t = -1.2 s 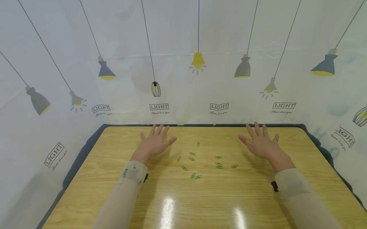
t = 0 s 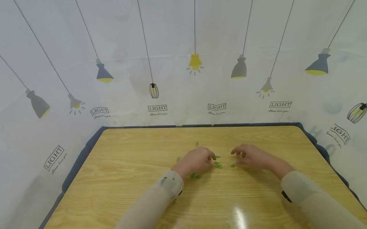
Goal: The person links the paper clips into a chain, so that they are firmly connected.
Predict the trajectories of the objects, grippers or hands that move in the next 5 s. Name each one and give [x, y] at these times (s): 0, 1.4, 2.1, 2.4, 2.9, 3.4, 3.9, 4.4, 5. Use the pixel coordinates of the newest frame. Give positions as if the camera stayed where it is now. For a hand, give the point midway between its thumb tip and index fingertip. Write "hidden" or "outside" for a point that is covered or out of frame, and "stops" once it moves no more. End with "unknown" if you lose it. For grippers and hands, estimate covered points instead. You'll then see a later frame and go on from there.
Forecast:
green paper clip: [218, 163] [218, 163] [218, 166] [218, 166] [213, 157] [209, 152] [206, 147] [204, 145] [202, 146]
green paper clip: [233, 165] [234, 165] [233, 166] [233, 166] [234, 161] [223, 154] [211, 146] [207, 145] [206, 145]
left hand: [214, 160] [216, 163] [216, 164] [215, 164] [212, 155] [208, 149] [204, 143] [203, 143] [200, 140]
right hand: [231, 155] [233, 162] [233, 162] [233, 161] [234, 158] [221, 148] [211, 142] [207, 141] [207, 144]

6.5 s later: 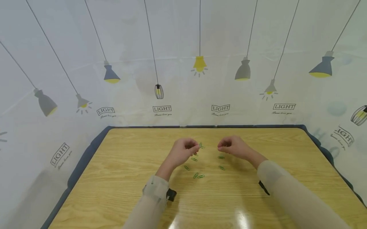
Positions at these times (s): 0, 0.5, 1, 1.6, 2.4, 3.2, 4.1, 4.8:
green paper clip: [221, 157] [221, 157] [220, 157] [220, 158] [222, 148] [208, 136] [201, 144] [202, 144]
right hand: [217, 147] [221, 152] [219, 154] [220, 155] [220, 146] [206, 135] [201, 141] [204, 141]

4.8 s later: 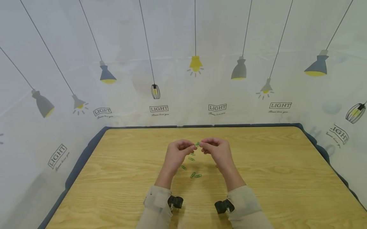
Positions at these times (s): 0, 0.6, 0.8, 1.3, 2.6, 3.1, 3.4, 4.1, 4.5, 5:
right hand: [200, 141] [202, 140] [201, 139] [200, 140] [199, 140] [208, 145] [214, 154] [216, 164] stops

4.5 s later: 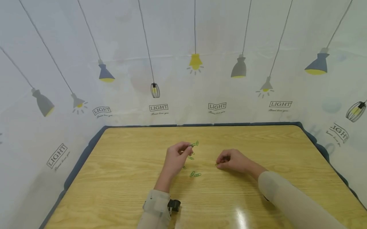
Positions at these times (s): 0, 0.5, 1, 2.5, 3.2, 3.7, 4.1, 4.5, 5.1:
green paper clip: [217, 165] [217, 166] [217, 165] [206, 137] [199, 143] [201, 146] [200, 145] [198, 146] [196, 146]
left hand: [193, 145] [193, 145] [193, 145] [196, 144] [197, 145] [196, 147] [194, 148] [200, 149] [195, 145]
right hand: [216, 162] [216, 162] [215, 162] [207, 135] [199, 141] [202, 143] [202, 143] [199, 143] [197, 144]

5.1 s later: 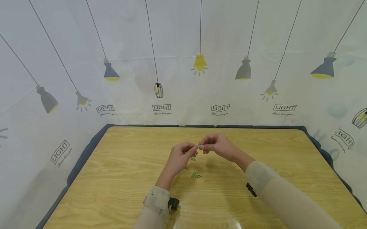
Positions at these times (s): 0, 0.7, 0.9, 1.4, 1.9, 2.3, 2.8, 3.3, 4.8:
green paper clip: [199, 176] [199, 176] [199, 176] [199, 176] [198, 176] [198, 177] [199, 177] [200, 170] [196, 141]
right hand: [200, 145] [200, 150] [199, 157] [199, 170] [200, 172] [199, 172] [200, 173] [202, 167] [196, 139]

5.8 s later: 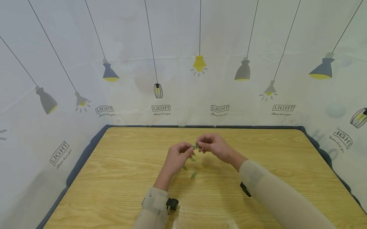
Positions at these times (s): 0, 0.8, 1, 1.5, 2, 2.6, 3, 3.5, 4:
green paper clip: [197, 145] [198, 143] [197, 141] [193, 142] [191, 143] [190, 143] stops
right hand: [197, 142] [198, 141] [197, 140] [194, 141] [193, 141] [192, 142] [192, 143] [192, 151] [193, 162]

